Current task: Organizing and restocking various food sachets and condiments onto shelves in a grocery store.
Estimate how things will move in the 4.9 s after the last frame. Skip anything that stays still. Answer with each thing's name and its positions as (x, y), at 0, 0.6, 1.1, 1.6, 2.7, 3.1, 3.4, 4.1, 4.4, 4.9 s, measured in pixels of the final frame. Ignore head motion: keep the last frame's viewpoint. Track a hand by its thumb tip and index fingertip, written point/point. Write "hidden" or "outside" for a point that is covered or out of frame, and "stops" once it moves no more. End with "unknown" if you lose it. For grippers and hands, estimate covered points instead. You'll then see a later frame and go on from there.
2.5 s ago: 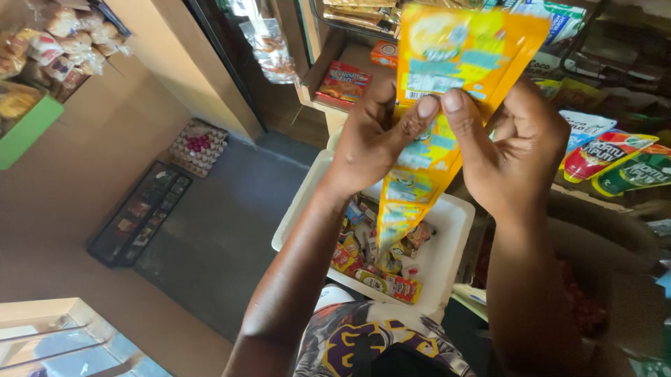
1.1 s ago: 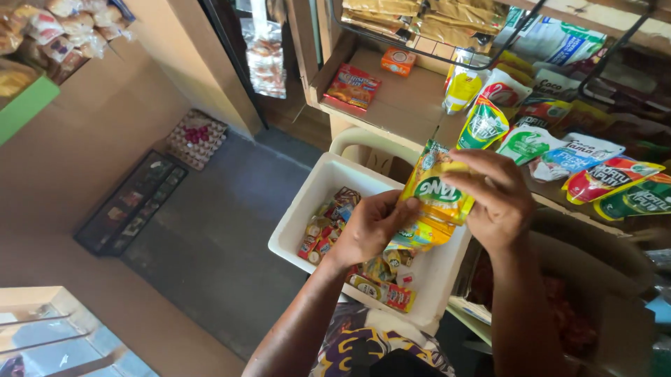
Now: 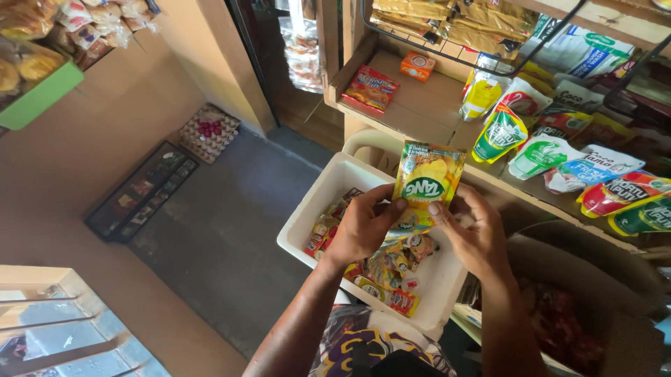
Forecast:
yellow Tang sachet strip: (425, 194) (429, 188) (434, 188) (432, 174) (465, 152) (454, 191) (452, 186) (463, 153) (452, 166) (476, 174)
left hand: (404, 203)/(409, 190) (405, 205)/(417, 202) (415, 182)/(427, 178) (427, 159)/(439, 155) (458, 160)/(471, 135) (447, 149)/(472, 133) (460, 143)/(472, 138) (459, 143)/(470, 122) (458, 140)/(457, 90) (449, 183)/(451, 183)
right hand: (432, 207)/(435, 194) (448, 175)/(452, 148) (486, 155)/(469, 140) (506, 131)/(512, 92) (539, 73)/(555, 28) (542, 99)/(540, 76) (563, 96)/(546, 74) (491, 154)/(497, 120) (474, 158)/(471, 148) (550, 128)/(565, 93)

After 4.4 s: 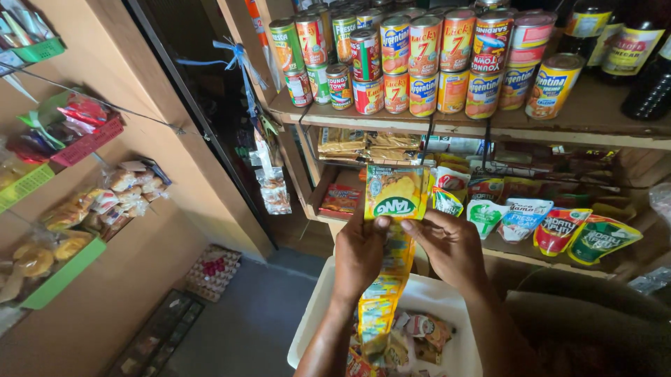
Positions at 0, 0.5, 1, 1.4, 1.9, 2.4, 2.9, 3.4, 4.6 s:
yellow Tang sachet strip: (392, 236) (410, 237) (403, 253) (393, 251) (395, 222) (403, 238) (403, 259) (391, 259) (389, 239)
left hand: (386, 218)/(376, 188) (395, 248)/(401, 249) (385, 242)/(396, 234) (381, 234)/(386, 230) (381, 230)/(381, 234) (402, 252)/(392, 232) (392, 268)/(395, 245) (385, 244)/(396, 246) (376, 229)/(383, 215)
right hand: (406, 227)/(403, 221) (436, 197)/(435, 177) (451, 209)/(433, 195) (418, 243)/(406, 223) (416, 243)/(430, 258) (423, 224)/(422, 205) (445, 216)/(438, 206) (432, 221)/(422, 205) (407, 244)/(406, 216)

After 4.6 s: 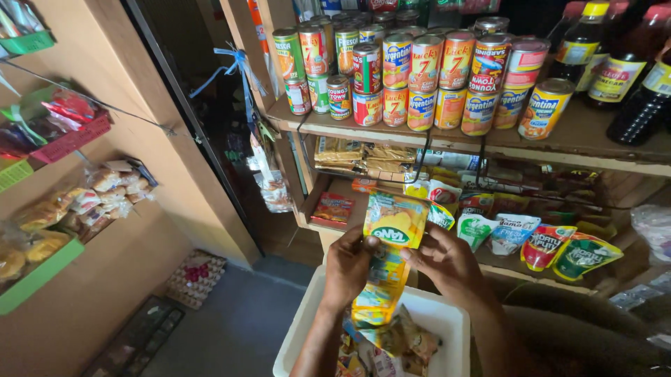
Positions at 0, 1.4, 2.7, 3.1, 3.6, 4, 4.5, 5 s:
yellow Tang sachet strip: (389, 248) (401, 223) (400, 245) (356, 249) (351, 246) (360, 256) (361, 264) (357, 259)
left hand: (376, 238)/(384, 225) (364, 254)/(378, 219) (380, 245)/(397, 224) (348, 253)/(353, 228) (329, 244)/(336, 224) (342, 245)/(346, 236) (351, 229)/(352, 237) (348, 225)/(349, 223)
right hand: (406, 254)/(405, 227) (427, 203)/(434, 183) (420, 231)/(418, 201) (408, 238)/(377, 217) (367, 252)/(377, 226) (391, 225)/(384, 227) (389, 231)/(385, 242) (361, 269)/(372, 240)

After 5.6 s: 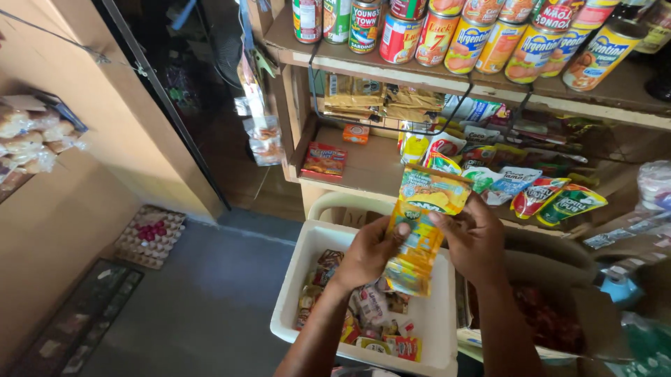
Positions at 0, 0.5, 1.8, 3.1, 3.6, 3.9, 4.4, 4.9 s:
yellow Tang sachet strip: (424, 222) (415, 239) (436, 203) (472, 240) (470, 204) (470, 210) (454, 247) (448, 228)
left hand: (407, 228)/(415, 229) (415, 230)/(420, 225) (427, 215)/(409, 190) (476, 235)/(472, 217) (465, 217)/(456, 200) (455, 214)/(448, 210) (427, 204)/(456, 205) (434, 233)/(429, 186)
right hand: (434, 215)/(443, 185) (430, 225)/(436, 206) (450, 216)/(451, 188) (495, 216)/(500, 192) (482, 224)/(483, 183) (482, 220)/(504, 174) (496, 229)/(486, 218) (481, 227)/(466, 235)

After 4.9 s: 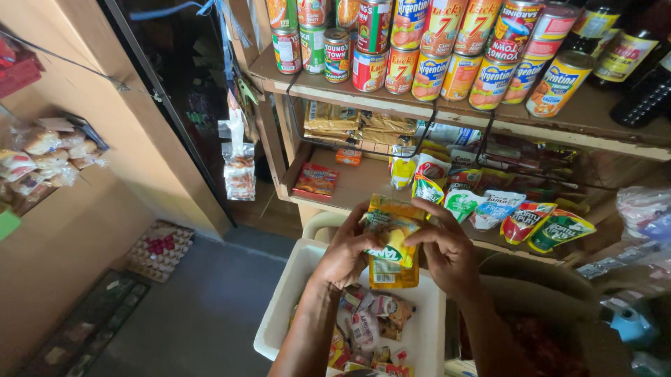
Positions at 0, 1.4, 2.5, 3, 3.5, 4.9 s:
yellow Tang sachet strip: (394, 241) (397, 239) (400, 249) (397, 249) (374, 263) (525, 143)
left hand: (380, 245)/(380, 202) (389, 248)/(395, 216) (386, 246)/(403, 232) (376, 243)/(386, 221) (368, 259)/(377, 244) (530, 164)/(513, 135)
right hand: (425, 241)/(407, 246) (414, 256)/(417, 207) (406, 281)/(408, 217) (397, 279)/(406, 220) (362, 294)/(388, 238) (523, 179)/(550, 142)

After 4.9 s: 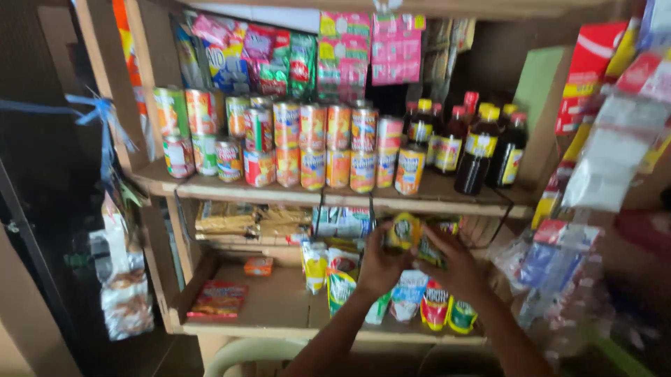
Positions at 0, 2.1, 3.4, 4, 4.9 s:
yellow Tang sachet strip: (406, 232) hidden hidden hidden (396, 257)
left hand: (415, 250)/(395, 227) outside outside outside outside
right hand: (416, 267)/(424, 227) (363, 373)/(363, 355) outside outside outside

